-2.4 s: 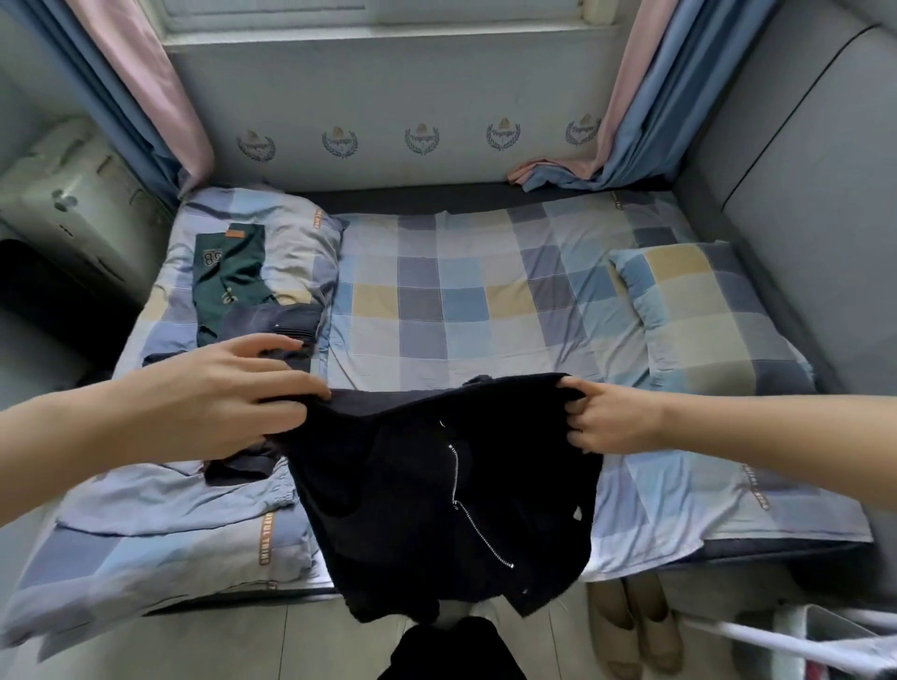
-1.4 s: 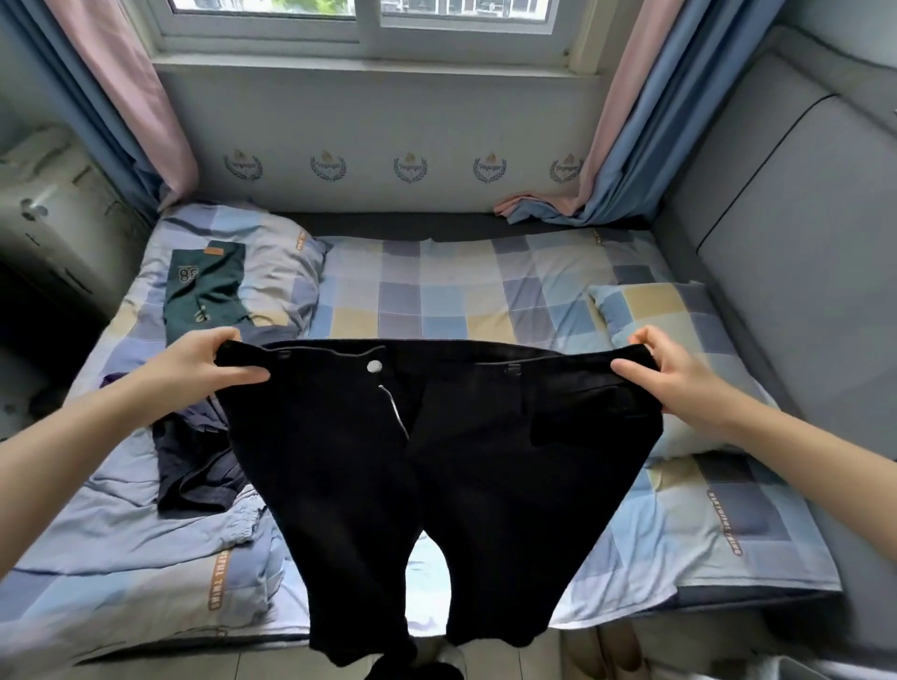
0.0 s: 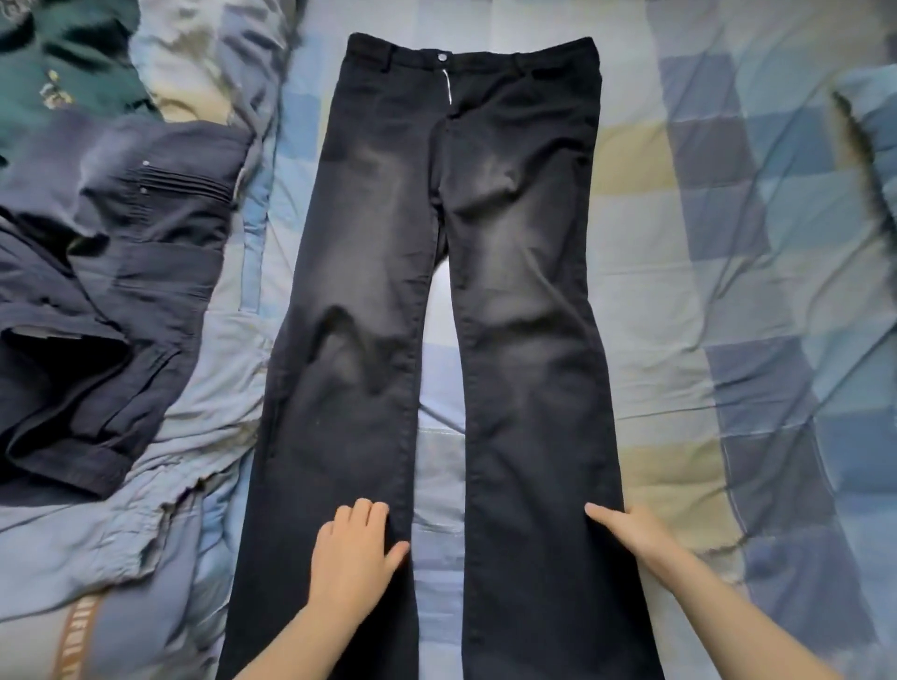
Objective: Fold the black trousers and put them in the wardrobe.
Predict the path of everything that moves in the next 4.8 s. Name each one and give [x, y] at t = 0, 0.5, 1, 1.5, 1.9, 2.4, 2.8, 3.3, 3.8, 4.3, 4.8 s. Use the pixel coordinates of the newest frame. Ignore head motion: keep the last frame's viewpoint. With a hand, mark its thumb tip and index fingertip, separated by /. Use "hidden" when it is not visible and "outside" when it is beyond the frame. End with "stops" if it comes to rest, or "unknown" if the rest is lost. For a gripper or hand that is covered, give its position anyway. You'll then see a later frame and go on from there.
black trousers: [455, 280] [494, 317] [503, 332] [506, 330] [494, 320] [460, 368] [436, 340] [402, 337] [417, 294] [399, 297] [403, 301]
left hand: [403, 576]/[378, 540] [444, 597]/[454, 548] outside/[493, 621] [377, 473]/[343, 456] [337, 545]/[322, 494] [509, 428]/[504, 432] [454, 442]/[445, 460] [386, 473]/[383, 479] [385, 306]/[374, 311] [350, 333]/[353, 336] [340, 284]/[348, 291]
right hand: [578, 509]/[594, 523] [691, 602]/[691, 597] outside [655, 482]/[682, 478] [662, 492]/[671, 481] [485, 522]/[469, 507] [480, 247]/[495, 228] [396, 239]/[366, 190] [388, 200]/[343, 189] [414, 166]/[395, 134] [466, 246]/[477, 234]

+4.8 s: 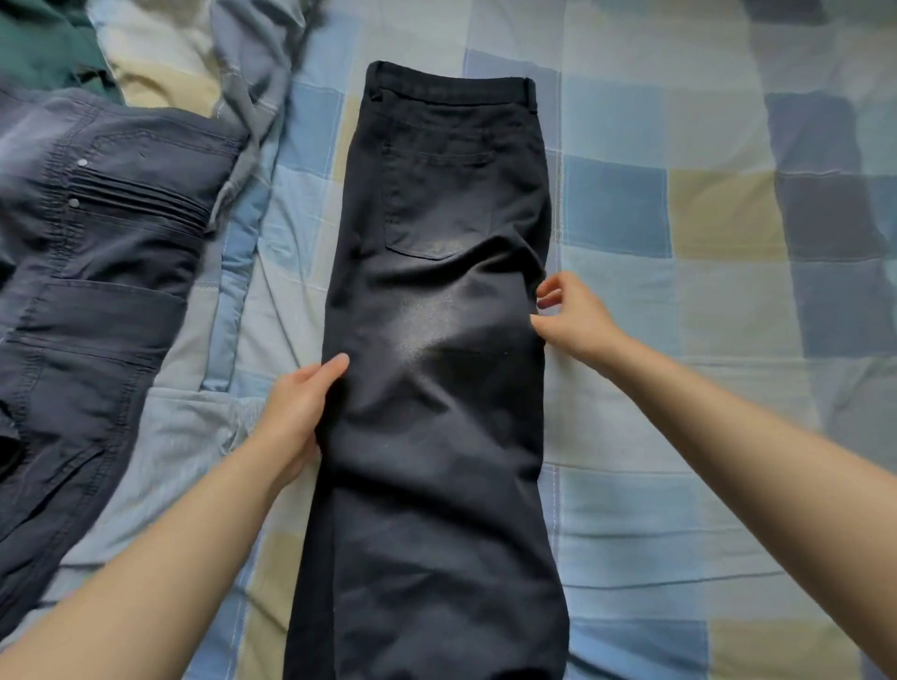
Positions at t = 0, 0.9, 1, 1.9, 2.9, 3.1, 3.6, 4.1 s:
black trousers: [435, 386] [455, 397] [457, 396] [451, 426] [440, 454] [436, 462] [442, 545] [430, 584]
left hand: [351, 358]/[361, 367] [387, 313]/[376, 316] [394, 314]/[381, 316] [350, 421]/[348, 405] [369, 571]/[359, 545] [325, 605]/[327, 598] outside outside
right hand: [526, 317]/[540, 300] [626, 369]/[612, 353] [611, 344]/[610, 345] [553, 418]/[576, 432] [516, 598]/[529, 602] [527, 632]/[555, 665] outside outside

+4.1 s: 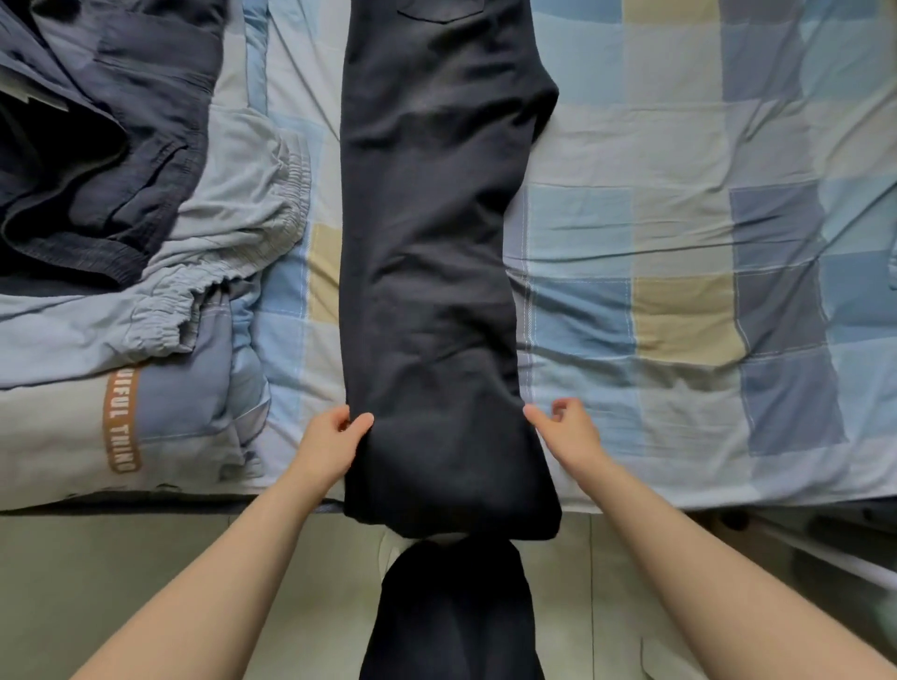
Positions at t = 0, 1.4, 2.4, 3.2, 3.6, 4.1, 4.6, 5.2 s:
black trousers: [435, 238] [430, 292] [432, 200] [475, 337] [476, 230] [463, 232] [470, 233] [465, 224]
left hand: [369, 416]/[370, 431] [350, 572]/[330, 569] [353, 384]/[345, 394] [376, 639]/[356, 577] [327, 240]/[335, 245] [393, 383]/[381, 376] [445, 271]/[439, 241] [489, 300]/[488, 294]
right hand: [527, 408]/[547, 411] [503, 566]/[506, 549] [486, 363]/[492, 362] [588, 602]/[573, 546] [657, 238]/[639, 238] [537, 359]/[537, 350] [597, 277]/[599, 278] [532, 259]/[541, 240]

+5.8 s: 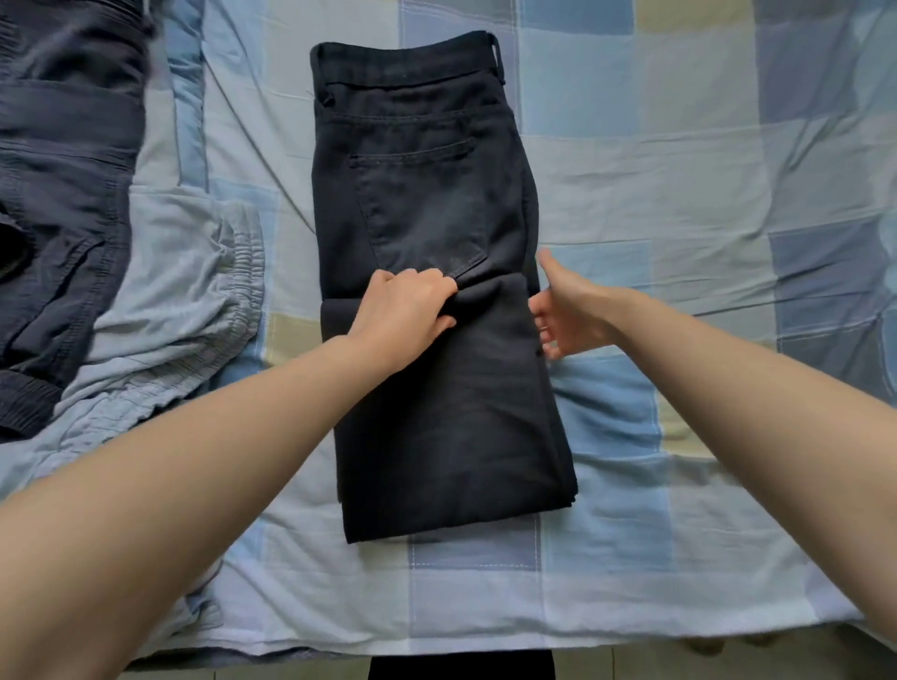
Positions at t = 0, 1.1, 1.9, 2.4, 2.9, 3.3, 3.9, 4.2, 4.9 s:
black trousers: [437, 294] [438, 297] [444, 253] [429, 257] [432, 254] [432, 257] [519, 386] outside hidden
left hand: [456, 313]/[451, 292] [362, 345]/[407, 337] [355, 321]/[344, 318] [389, 303]/[357, 248] [362, 294]/[316, 248] [383, 299]/[334, 252] [407, 444]/[383, 384] unknown
right hand: [541, 251]/[527, 326] [522, 359]/[480, 320] [546, 266]/[544, 251] [482, 282]/[479, 224] [516, 252]/[543, 204] [491, 269]/[523, 214] [616, 410]/[657, 328] unknown

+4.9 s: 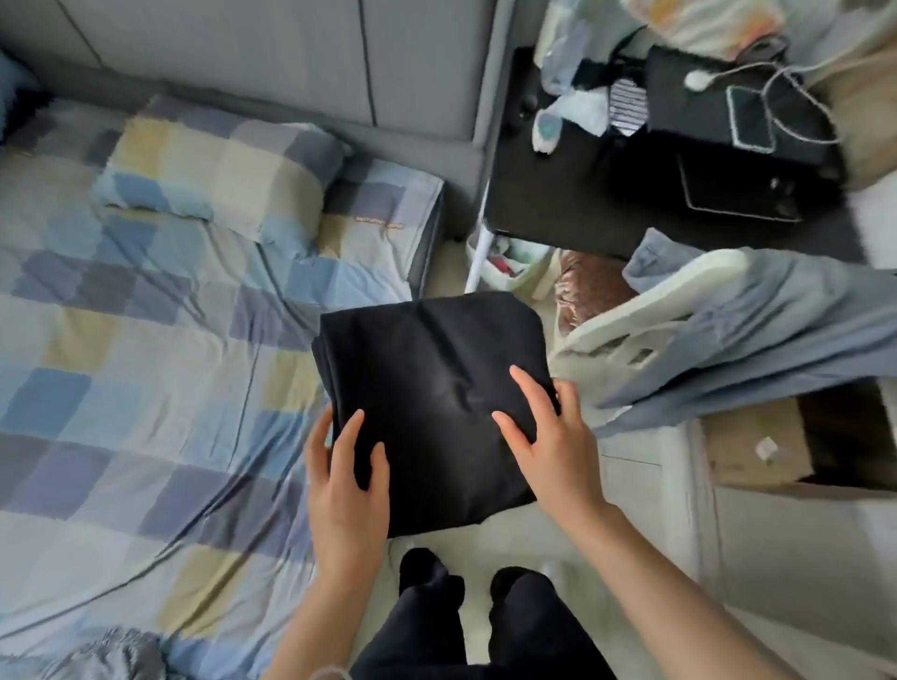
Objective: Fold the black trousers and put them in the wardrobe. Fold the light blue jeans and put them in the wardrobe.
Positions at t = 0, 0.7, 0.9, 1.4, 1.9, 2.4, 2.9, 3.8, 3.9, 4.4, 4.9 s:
black trousers: [435, 409] outside outside outside outside outside outside stops
light blue jeans: [764, 329] [764, 329] [764, 329] [764, 329] [764, 329] [764, 329] [764, 329] [764, 329] [764, 329] [761, 339] [749, 350]
left hand: [381, 450]/[362, 415] [873, 549]/[880, 512] outside outside outside outside outside [820, 262]/[825, 254] [821, 252]/[786, 271] [701, 275]/[694, 236] [698, 245]/[691, 238]
right hand: [498, 415]/[513, 371] outside outside outside outside outside outside outside outside [836, 291]/[844, 305] [796, 306]/[799, 288]

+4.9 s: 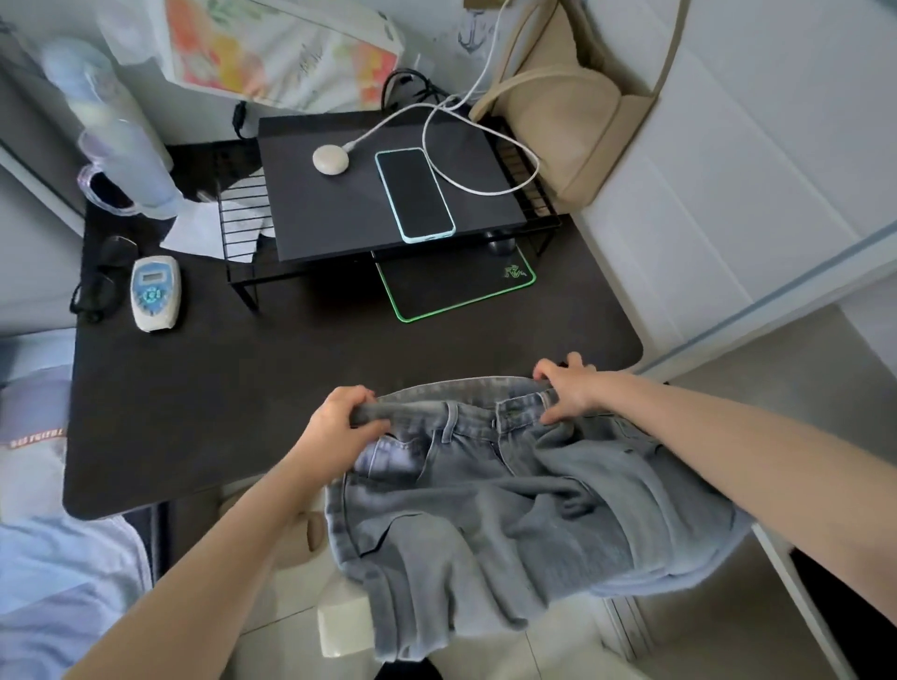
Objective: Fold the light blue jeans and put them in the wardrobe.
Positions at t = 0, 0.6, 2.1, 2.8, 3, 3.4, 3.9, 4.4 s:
light blue jeans: [512, 512] [482, 490] hidden hidden hidden outside outside outside
left hand: [383, 418]/[375, 405] [275, 349]/[265, 370] unknown
right hand: [540, 423]/[541, 381] [606, 421]/[637, 417] unknown

